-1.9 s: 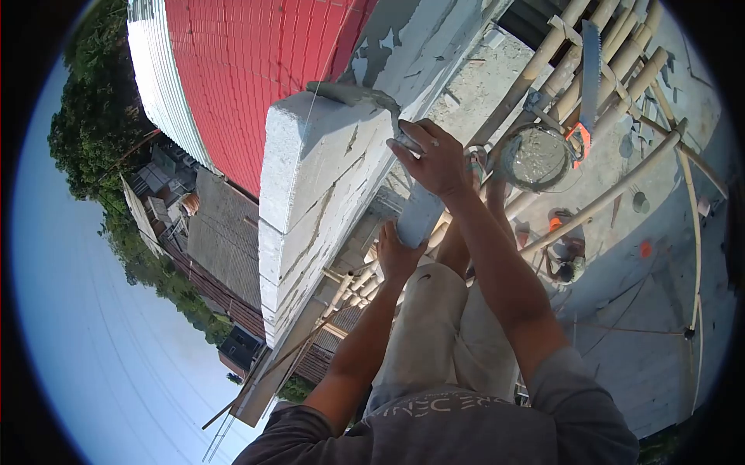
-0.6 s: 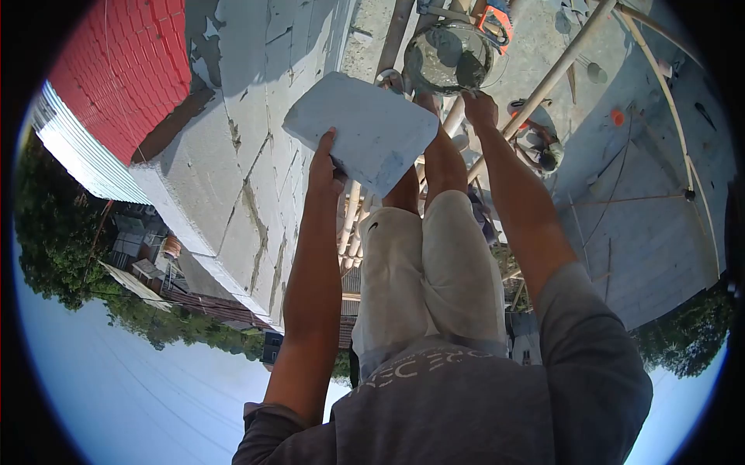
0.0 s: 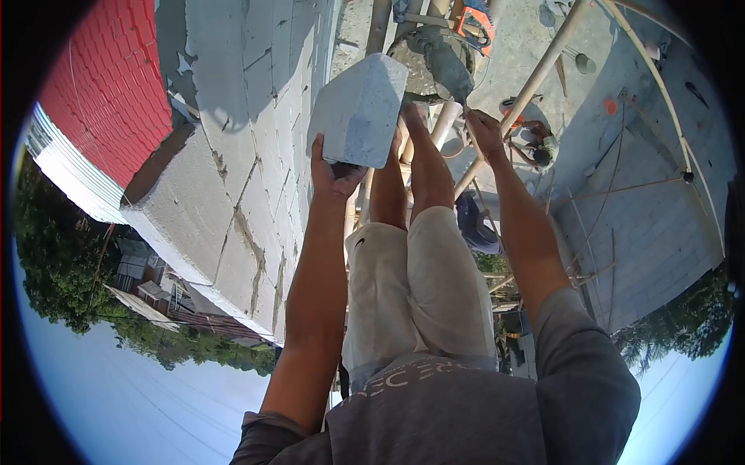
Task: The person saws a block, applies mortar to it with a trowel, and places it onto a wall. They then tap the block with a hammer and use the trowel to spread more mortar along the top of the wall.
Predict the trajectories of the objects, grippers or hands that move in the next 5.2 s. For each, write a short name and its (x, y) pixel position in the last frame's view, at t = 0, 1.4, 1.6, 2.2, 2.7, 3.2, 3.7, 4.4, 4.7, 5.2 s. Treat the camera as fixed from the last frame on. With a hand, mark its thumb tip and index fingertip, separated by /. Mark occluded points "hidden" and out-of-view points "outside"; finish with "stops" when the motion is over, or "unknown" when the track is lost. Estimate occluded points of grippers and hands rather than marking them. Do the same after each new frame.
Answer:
light grey concrete block: (359, 110) (402, 118) (407, 118) (347, 97) (340, 86) (323, 69) hidden (113, 162) (135, 128) (140, 124)
mortar trowel: (451, 72) (479, 110) (485, 100) (443, 78) (439, 84) (434, 90) (430, 95) stops
left hand: (319, 132)/(344, 123) (374, 158)/(347, 116) (371, 173)/(335, 121) (342, 170)/(288, 138) (345, 165)/(287, 136) (317, 193)/(251, 137) (218, 250)/(187, 219) (87, 204)/(94, 171) (114, 173)/(119, 152) (112, 177)/(119, 157)
right hand: (466, 107)/(461, 116) (504, 124)/(520, 112) (496, 112)/(508, 103) (445, 109)/(455, 110) (425, 110)/(442, 96) (422, 112)/(389, 2) unknown

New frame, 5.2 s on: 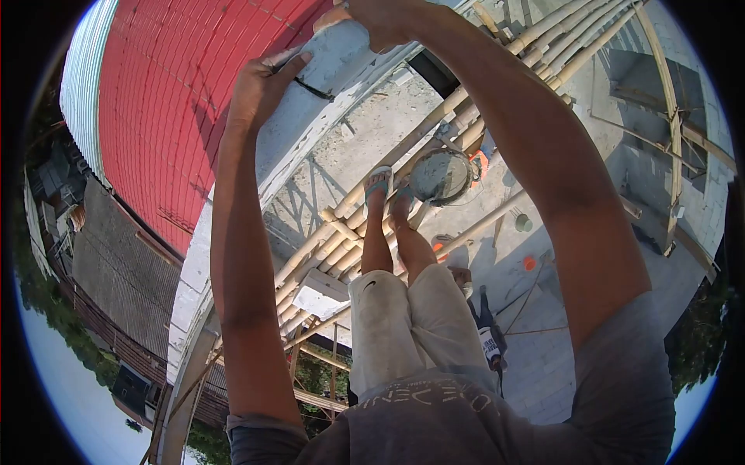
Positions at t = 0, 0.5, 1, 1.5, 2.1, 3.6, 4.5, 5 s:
light grey concrete block: (335, 56) (369, 44) (362, 27) (326, 33) (373, 32) (406, 1) outside outside
wooden-handled hammer: (453, 143) (453, 143) (453, 143) (445, 141) (477, 122) outside (520, 11) (479, 12)
left hand: (308, 53)/(308, 50) (345, 7)/(337, 5) outside outside outside outside (388, 3)/(364, 4) (388, 3)/(364, 8)
right hand: (346, 18)/(336, 7) (534, 11)/outside (476, 159)/(478, 157) (449, 153)/(452, 142) (468, 123)/(474, 116) (460, 31)/(474, 20) (522, 23)/(515, 28) (482, 9)/(480, 13)

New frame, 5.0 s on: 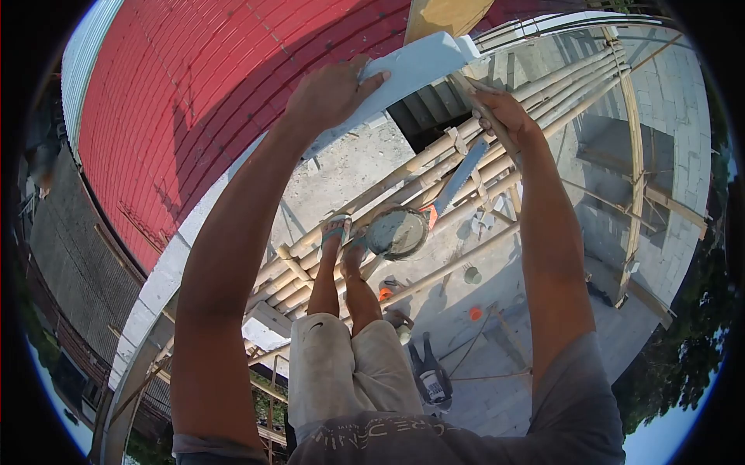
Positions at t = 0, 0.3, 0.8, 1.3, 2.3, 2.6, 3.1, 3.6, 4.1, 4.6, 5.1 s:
light grey concrete block: (410, 67) (411, 68) (408, 68) (405, 73) (385, 88) (390, 93) (389, 96) (386, 92) (393, 83) (375, 97) (379, 95)
wooden-handled hammer: (468, 91) (473, 92) (474, 88) (522, 106) (497, 117) (482, 112) (462, 76) (451, 144) (437, 237) (433, 251) (430, 129)
left hand: (387, 75)/(362, 71) (386, 74)/(361, 66) (384, 73)/(358, 68) (381, 74)/(359, 67) (373, 67)/(357, 59) (380, 65)/(363, 58) (380, 63)/(365, 56) (375, 63)/(358, 58) (372, 63)/(354, 56) (332, 103)/(331, 89) (341, 101)/(339, 91)
right hand: (472, 88)/(468, 89) (473, 88)/(467, 82) (471, 87)/(465, 79) (499, 119)/(508, 114) (478, 133)/(490, 123) (474, 130)/(480, 118) (466, 97)/(456, 90) (440, 162)/(446, 149) (430, 252)/(434, 239) (435, 268)/(441, 250) (444, 173)/(465, 136)

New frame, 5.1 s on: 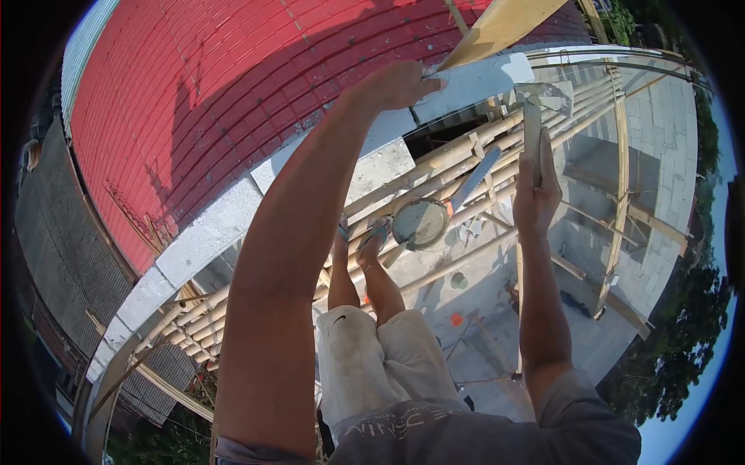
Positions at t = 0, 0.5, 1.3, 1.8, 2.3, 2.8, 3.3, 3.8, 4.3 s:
light grey concrete block: (460, 88) (448, 93) (453, 90) (437, 87) (447, 84) stops
wooden-handled hammer: (533, 121) (477, 107) (504, 108) (517, 117) (447, 244) (443, 273) (437, 277) (424, 319) (440, 333)
left hand: (443, 84)/(430, 76) (442, 84)/(430, 79) (442, 85)/(429, 78) (436, 84)/(418, 79) (424, 65)/(399, 65) (411, 46)/(383, 53) (417, 37)/(390, 35) (343, 79)/(320, 66) (272, 180)/(237, 142)
right hand: (526, 157)/(543, 132) (483, 141)/(491, 112) (498, 142)/(512, 116) (509, 136)/(523, 122) (443, 254)/(441, 247) (439, 277)/(432, 273) (432, 284)/(424, 283) (414, 321)/(414, 323) (434, 334)/(429, 340)

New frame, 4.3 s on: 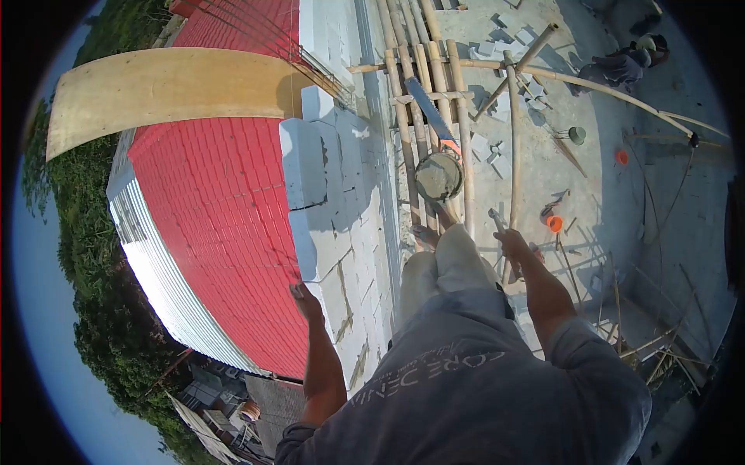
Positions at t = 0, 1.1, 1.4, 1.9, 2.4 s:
wooden-handled hammer: (499, 224) (492, 224) (497, 214) (473, 189) hidden
left hand: (298, 278)/(288, 279) (336, 338)/(341, 293) outside outside outside
right hand: (493, 231)/(499, 237) (485, 229)/(494, 236) (494, 220)/(505, 223) (474, 198)/(484, 198) (469, 188)/(479, 185)

